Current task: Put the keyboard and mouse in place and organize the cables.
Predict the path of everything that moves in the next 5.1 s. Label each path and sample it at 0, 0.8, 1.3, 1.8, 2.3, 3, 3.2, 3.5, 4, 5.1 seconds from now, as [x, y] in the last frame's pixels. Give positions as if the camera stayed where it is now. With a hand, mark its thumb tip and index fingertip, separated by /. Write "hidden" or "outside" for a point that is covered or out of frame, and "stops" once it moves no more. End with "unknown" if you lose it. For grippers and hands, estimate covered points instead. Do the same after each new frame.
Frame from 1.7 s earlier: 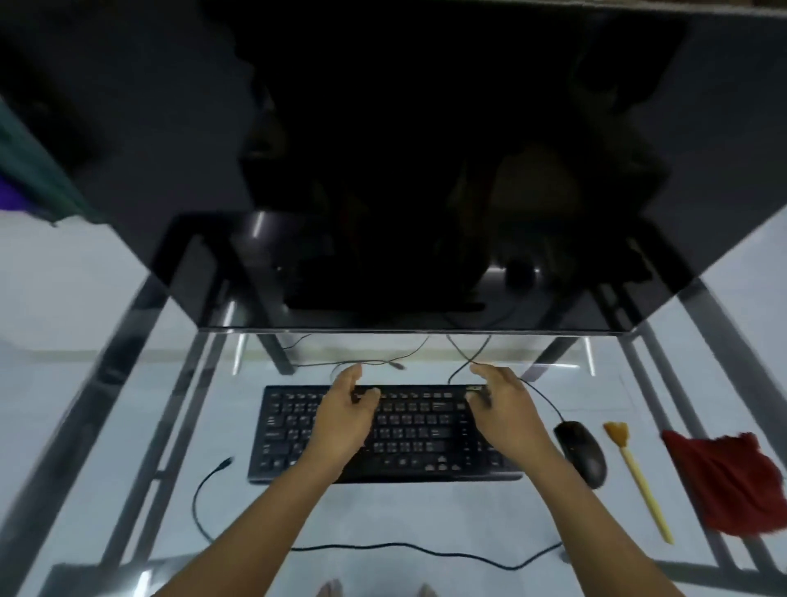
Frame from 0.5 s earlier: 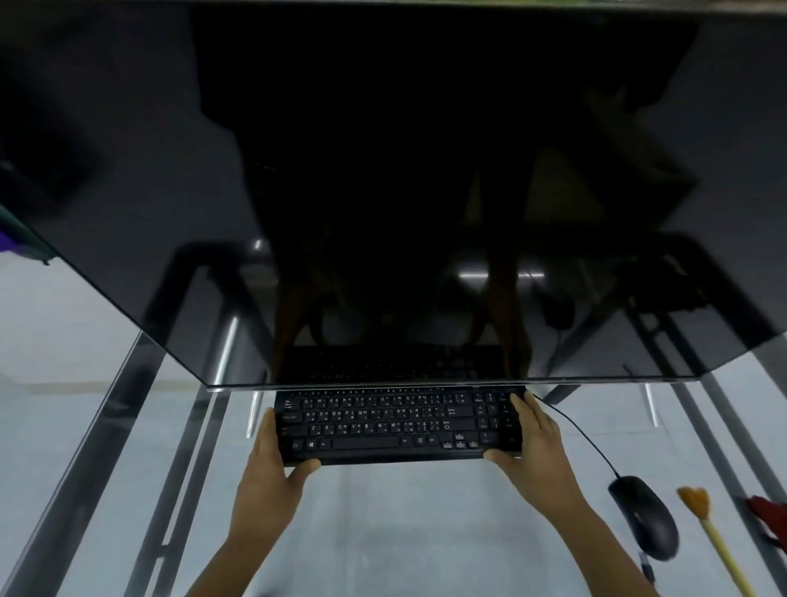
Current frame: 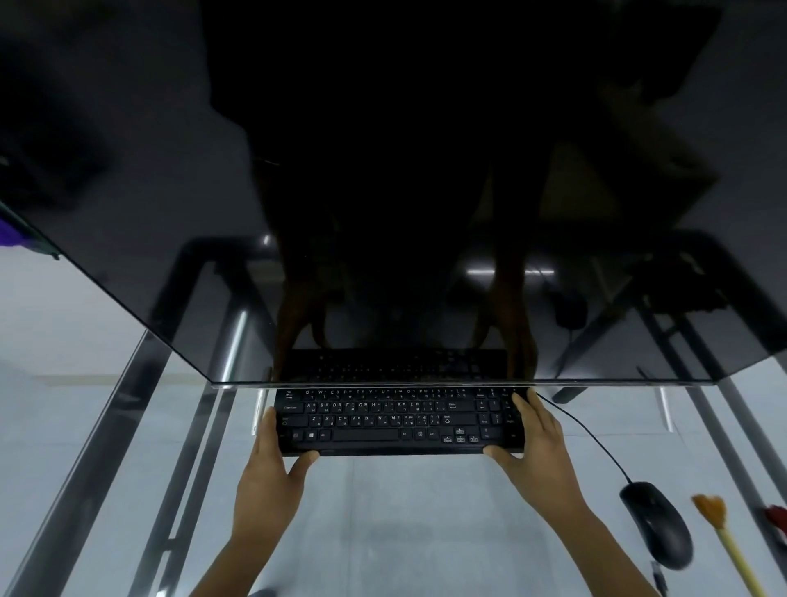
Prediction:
black keyboard: [398, 417] [400, 420] [429, 424] stops
black computer mouse: [657, 524] [657, 524] [641, 513] [633, 427] [639, 410] [649, 417] stops
black USB cable: [659, 580] [659, 580] [659, 580] [659, 580] [659, 580] [659, 580] [659, 580] [659, 580] outside outside
left hand: [315, 453]/[278, 406] [318, 453]/[282, 406] [454, 464]/[432, 419] [566, 477]/[541, 435] [569, 467]/[541, 426] [500, 477]/[472, 431] [446, 484]/[424, 438] [299, 519]/[289, 493] [262, 489]/[264, 482] unknown
right hand: [488, 447]/[516, 394] [491, 449]/[517, 396] [649, 556]/[662, 517] [645, 434]/[658, 415] [641, 414]/[658, 399] [550, 454]/[559, 429] [481, 464]/[482, 434] [346, 496]/[344, 459] [257, 547]/[258, 528] unknown

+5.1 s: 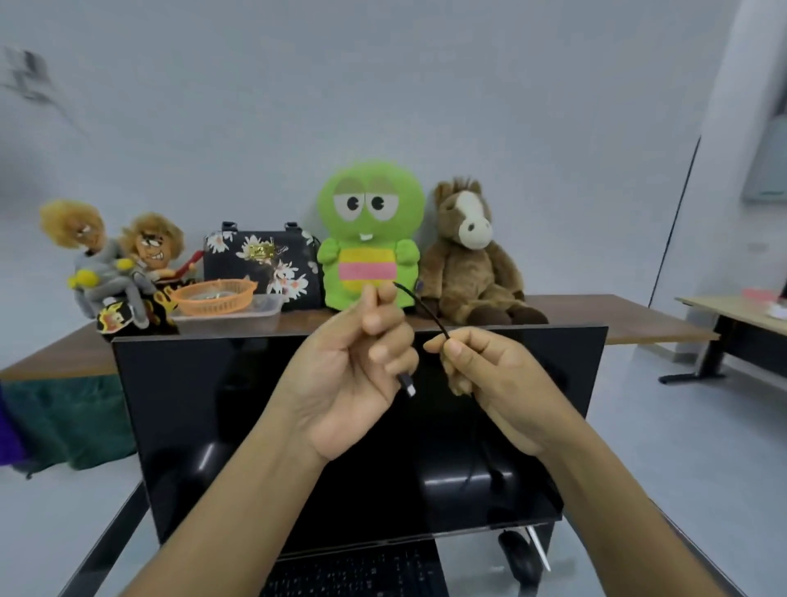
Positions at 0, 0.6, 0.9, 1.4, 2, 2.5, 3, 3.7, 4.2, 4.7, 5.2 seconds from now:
black USB cable: [430, 315] [373, 364] [377, 377] [342, 329] [381, 356] [337, 338] [365, 381] [391, 395] [434, 448] [482, 577] [467, 554]
left hand: [380, 279]/[396, 284] [376, 337]/[375, 369] [382, 361]/[403, 402] [298, 250]/[326, 263] [362, 347]/[370, 399] [361, 345]/[351, 382] [343, 337]/[360, 375] [379, 385]/[391, 395] [417, 430]/[427, 439] [467, 565]/[472, 564] [471, 571]/[473, 564]
right hand: [443, 343]/[427, 351] [386, 359]/[376, 363] [388, 354]/[382, 350] [365, 367]/[345, 383] [408, 331]/[408, 343] [355, 382]/[355, 394] [377, 358]/[349, 374] [408, 383]/[399, 377] [449, 434]/[434, 430] [502, 570]/[495, 566] [488, 563]/[484, 567]

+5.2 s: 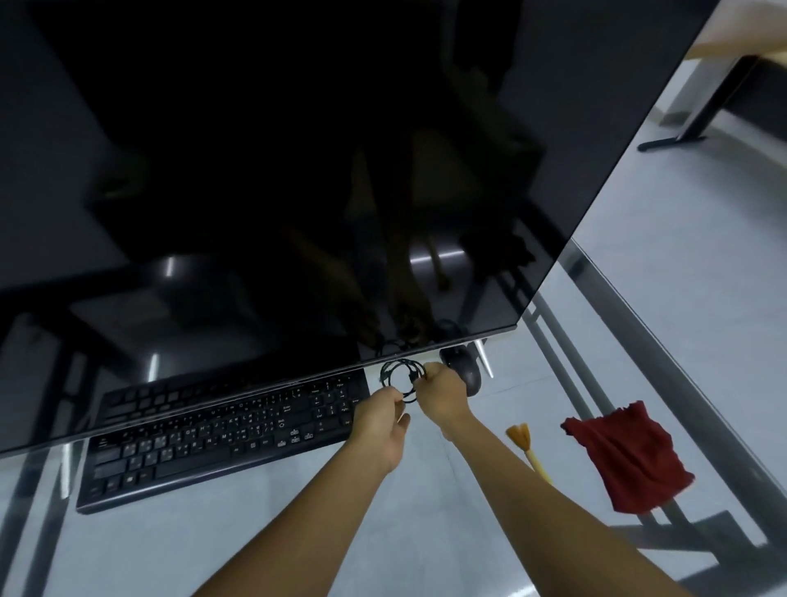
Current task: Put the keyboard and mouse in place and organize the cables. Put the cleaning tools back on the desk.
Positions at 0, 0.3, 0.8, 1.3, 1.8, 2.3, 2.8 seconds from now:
small yellow brush: [537, 464] [537, 464] [537, 464] [585, 506] [604, 464] outside outside
red cloth: [631, 457] [631, 457] [631, 457] [638, 461] [666, 420] outside outside
left hand: [403, 403]/[405, 398] [397, 404]/[396, 394] [432, 414]/[442, 418] [547, 450]/[517, 433] [562, 434]/[552, 445] outside outside
right hand: [425, 386]/[421, 392] [420, 383]/[423, 371] [517, 391]/[516, 377] [639, 446]/[672, 431] [647, 399]/[640, 401] outside outside

